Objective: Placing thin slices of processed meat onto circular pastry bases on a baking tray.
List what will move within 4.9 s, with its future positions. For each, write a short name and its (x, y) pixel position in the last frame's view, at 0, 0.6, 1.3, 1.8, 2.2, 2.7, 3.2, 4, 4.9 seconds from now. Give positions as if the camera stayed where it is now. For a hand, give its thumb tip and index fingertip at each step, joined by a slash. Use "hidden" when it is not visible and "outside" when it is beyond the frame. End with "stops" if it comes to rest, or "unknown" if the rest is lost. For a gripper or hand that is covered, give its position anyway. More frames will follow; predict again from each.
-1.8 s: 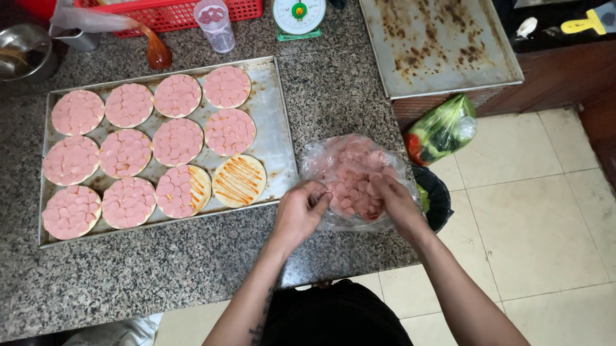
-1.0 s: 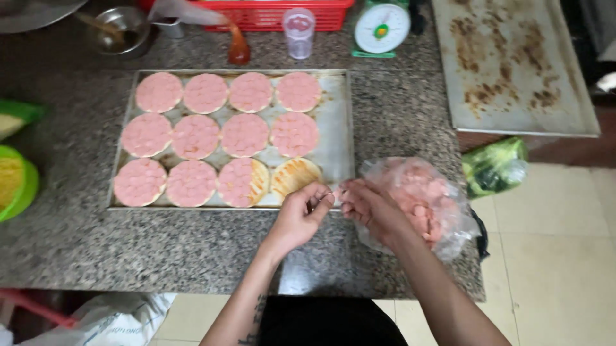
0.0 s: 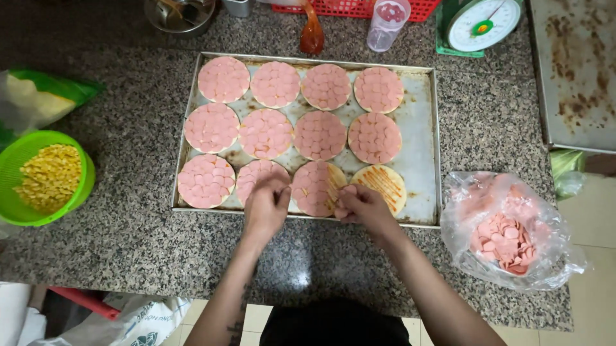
handful of pink meat slices: (345, 203) (344, 197) (346, 194) (334, 200) (333, 200) (334, 199) (333, 194) (341, 193) (340, 198)
left hand: (290, 188)/(287, 193) (301, 179)/(299, 180) (312, 163)/(305, 167) (328, 181)/(326, 177) (313, 190)/(312, 187) (309, 192)/(308, 189) (328, 189)/(324, 180) (304, 187)/(305, 188) (333, 199)/(333, 189)
right hand: (342, 194)/(341, 198) (341, 184)/(339, 191) (342, 183)/(342, 188) (333, 184)/(333, 192) (332, 186)/(328, 194) (339, 179)/(331, 191) (333, 173)/(326, 183) (345, 178)/(335, 180) (340, 177)/(331, 185)

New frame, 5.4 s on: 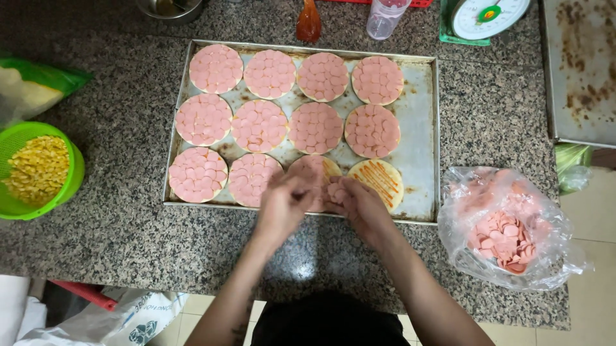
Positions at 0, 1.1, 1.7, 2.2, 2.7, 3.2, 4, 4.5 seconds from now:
handful of pink meat slices: (336, 193) (340, 196) (343, 198) (345, 198) (340, 199) (340, 200) (353, 196) (352, 196)
left hand: (319, 198)/(314, 193) (330, 203)/(323, 202) (313, 190)/(314, 189) (309, 178)/(306, 178) (308, 178)/(305, 177) (335, 186)/(334, 185) (325, 171)/(325, 169) (323, 165)/(320, 162)
right hand: (343, 176)/(331, 179) (349, 177)/(336, 182) (349, 180)/(336, 183) (348, 183)/(339, 186) (339, 186)/(339, 186) (341, 184)/(335, 188) (355, 179)/(351, 187) (352, 183)/(351, 186)

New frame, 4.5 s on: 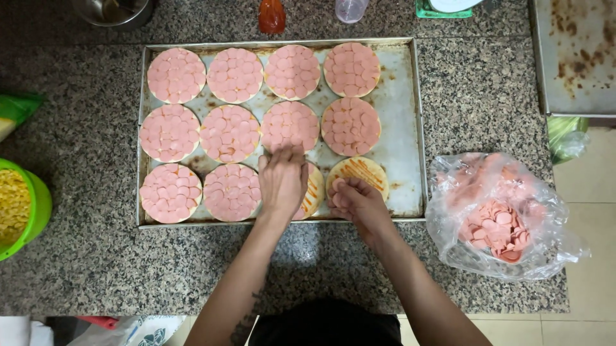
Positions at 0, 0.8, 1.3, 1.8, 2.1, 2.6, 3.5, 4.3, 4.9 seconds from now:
left hand: (308, 165)/(303, 161) (328, 191)/(324, 187) (318, 178)/(315, 180) (314, 175)/(309, 178) (313, 175)/(306, 175) (337, 200)/(335, 190) (324, 192)/(321, 193) (324, 185)/(316, 181) (336, 201)/(339, 194)
right hand: (338, 181)/(338, 183) (333, 185)/(329, 186) (342, 189)/(339, 176) (340, 186)/(338, 178) (344, 182)/(343, 179) (343, 179)/(338, 179) (352, 187)/(347, 179) (358, 179)/(348, 181) (343, 182)/(338, 178)

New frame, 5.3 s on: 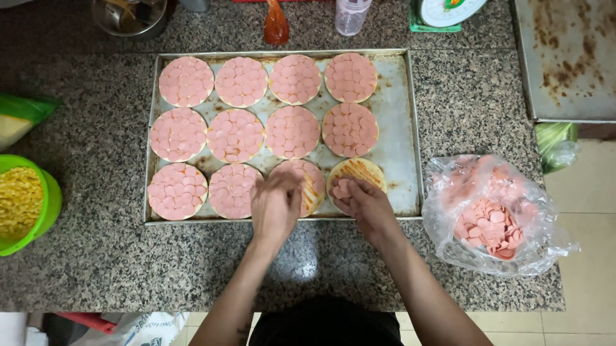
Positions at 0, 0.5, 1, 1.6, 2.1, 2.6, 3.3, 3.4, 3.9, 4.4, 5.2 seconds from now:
handful of pink meat slices: (343, 190) (344, 193) (336, 198) (341, 209) (344, 198) (337, 198) (325, 203) (325, 200) (332, 198) (333, 196) (326, 192)
left hand: (304, 188)/(304, 185) (313, 194)/(307, 192) (332, 192)/(326, 190) (336, 202)/(334, 200) (310, 204)/(309, 205) (306, 199)/(300, 199) (306, 193)/(304, 189) (297, 182)/(296, 180) (302, 175)/(297, 176) (323, 202)/(327, 188) (307, 195)/(306, 191)
right hand: (349, 179)/(343, 177) (350, 179)/(344, 184) (342, 177)/(333, 188) (339, 182)/(335, 197) (344, 178)/(340, 184) (335, 186)/(335, 185) (324, 196)/(321, 187) (322, 199)/(323, 186) (333, 192)/(332, 184) (334, 192)/(335, 186) (329, 184)/(327, 187)

